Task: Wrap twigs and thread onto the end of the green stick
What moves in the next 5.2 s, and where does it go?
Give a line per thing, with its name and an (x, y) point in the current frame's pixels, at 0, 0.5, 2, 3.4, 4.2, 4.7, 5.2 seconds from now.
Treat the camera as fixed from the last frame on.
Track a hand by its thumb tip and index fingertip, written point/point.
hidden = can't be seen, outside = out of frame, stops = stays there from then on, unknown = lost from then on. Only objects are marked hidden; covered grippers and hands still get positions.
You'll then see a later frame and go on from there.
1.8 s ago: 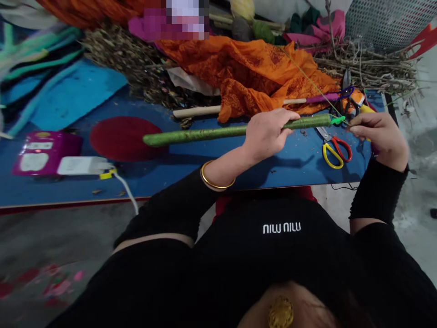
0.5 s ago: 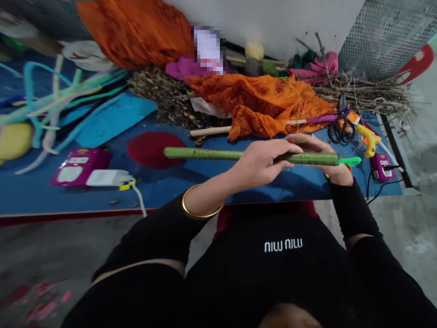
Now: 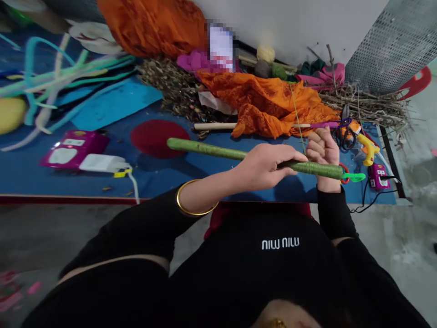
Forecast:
green stick with red ball head: (236, 155) (232, 165) (229, 170) (228, 171) (229, 168) (232, 161) (224, 163)
scissors with red and yellow handles: (343, 173) (343, 173) (328, 162) (326, 200) (342, 169) (325, 164) (325, 164)
green thread: (298, 120) (293, 118) (295, 132) (295, 136) (295, 122) stops
left hand: (294, 169)/(305, 164) (292, 183)/(306, 165) (291, 192)/(308, 178) (287, 196)/(306, 179) (289, 188)/(308, 169) (293, 175)/(308, 155) (294, 178)/(308, 159)
right hand: (326, 125)/(321, 142) (314, 129)/(309, 149) (334, 173)/(335, 155) (331, 207)/(318, 193) (342, 179)/(348, 163) (321, 176)/(323, 163) (299, 176)/(300, 175)

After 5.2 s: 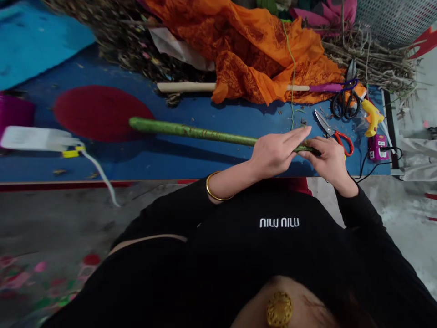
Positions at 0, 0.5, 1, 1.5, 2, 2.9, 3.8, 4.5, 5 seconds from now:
green stick with red ball head: (208, 135) (205, 138) (210, 139) (209, 140) (216, 138) (224, 122) (220, 118) (199, 33) outside
green thread: (293, 82) (293, 82) (293, 82) (293, 82) (293, 82) outside hidden hidden hidden
left hand: (293, 151)/(309, 130) (295, 153)/(309, 136) (291, 154)/(307, 133) (293, 153)/(306, 135) (289, 151)/(306, 131) (296, 133)/(303, 127) (293, 129)/(295, 121) (255, 107)/(255, 103) outside/(207, 31)
right hand: (298, 149)/(298, 148) (297, 147)/(301, 153) (304, 136)/(308, 148) (298, 150)/(299, 153) (322, 128)/(314, 129) outside (343, 96)/(340, 81) (324, 120)/(323, 120) (302, 136)/(286, 123)

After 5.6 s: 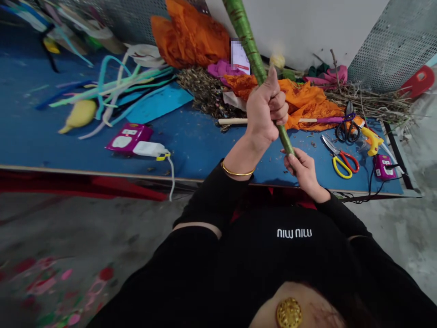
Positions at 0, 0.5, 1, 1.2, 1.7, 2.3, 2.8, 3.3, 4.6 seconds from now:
green stick with red ball head: (258, 68) (268, 71) (267, 68) (276, 68) (282, 77) (287, 78) (284, 68) (275, 46) (300, 47)
left hand: (269, 60)/(269, 98) (276, 56)/(275, 95) (288, 56)/(277, 98) (279, 52)/(293, 84) (279, 78)/(292, 109) (277, 83)/(290, 113) (274, 85)/(290, 115) (272, 56)/(291, 96) (315, 137)/(310, 148)
right hand: (287, 153)/(282, 154) (292, 154)/(284, 150) (289, 161)/(287, 158) (296, 158)/(289, 159) (293, 151)/(290, 150) (303, 147)/(298, 159) (296, 149)/(295, 160) (290, 157)/(290, 157) (292, 160)/(299, 143)

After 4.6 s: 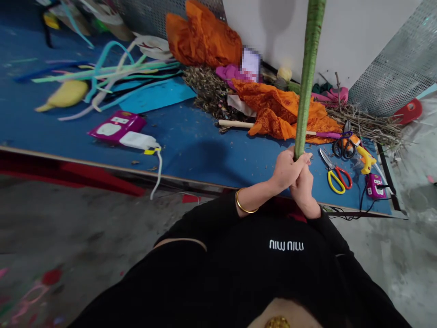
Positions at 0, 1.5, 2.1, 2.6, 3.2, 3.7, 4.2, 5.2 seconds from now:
green stick with red ball head: (309, 68) (295, 84) (254, 75) (274, 85) (281, 85) (287, 87) (290, 90) (283, 91)
left hand: (313, 151)/(308, 162) (310, 159)/(304, 167) (245, 58)/(268, 96) (272, 67)/(280, 106) (279, 79)/(287, 109) (284, 78)/(291, 110) (289, 81)/(288, 109) (279, 83)/(281, 106)
right hand: (288, 170)/(297, 154) (288, 173)/(288, 166) (286, 176)/(285, 172) (281, 171)/(287, 183) (281, 175)/(274, 178) (278, 178)/(271, 179) (277, 180)/(267, 180) (289, 176)/(291, 180)

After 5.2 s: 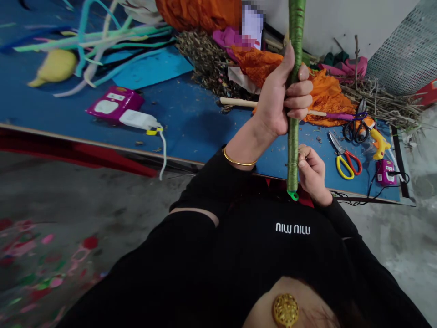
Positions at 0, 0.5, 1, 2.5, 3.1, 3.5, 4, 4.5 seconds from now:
green stick with red ball head: (296, 56) (291, 56) (287, 42) (319, 28) (318, 13) (308, 18) (306, 44) (304, 32)
left hand: (290, 46)/(293, 76) (288, 37)/(286, 71) (285, 27)/(290, 65) (312, 133)/(307, 138) (322, 144)/(312, 142) (301, 73)/(307, 106) (305, 75)/(314, 102) (321, 99)/(300, 122)
right hand: (299, 160)/(299, 164) (308, 149)/(306, 156) (308, 148)/(309, 150) (295, 149)/(298, 155) (294, 155)/(297, 162) (327, 143)/(318, 144) (291, 146)/(291, 155) (289, 152)/(292, 153)

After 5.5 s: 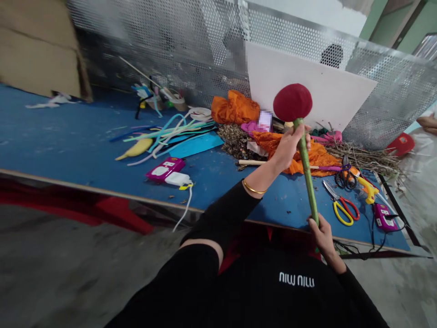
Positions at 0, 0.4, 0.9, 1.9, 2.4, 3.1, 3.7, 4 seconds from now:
green stick with red ball head: (304, 157) (315, 179) (324, 195) (308, 196) (316, 195) (294, 169) (281, 194) (278, 191)
left hand: (303, 121)/(305, 130) (319, 160)/(310, 110) (337, 191)/(331, 164) (308, 172)/(311, 161) (310, 185)/(316, 143) (322, 139)/(321, 147) (335, 194)/(316, 188) (327, 192)/(309, 186)
right hand: (310, 219)/(309, 223) (320, 239)/(318, 242) (326, 243)/(324, 242) (326, 250)/(327, 255) (328, 253)/(330, 260) (308, 229)/(304, 223) (353, 197)/(387, 165) unknown

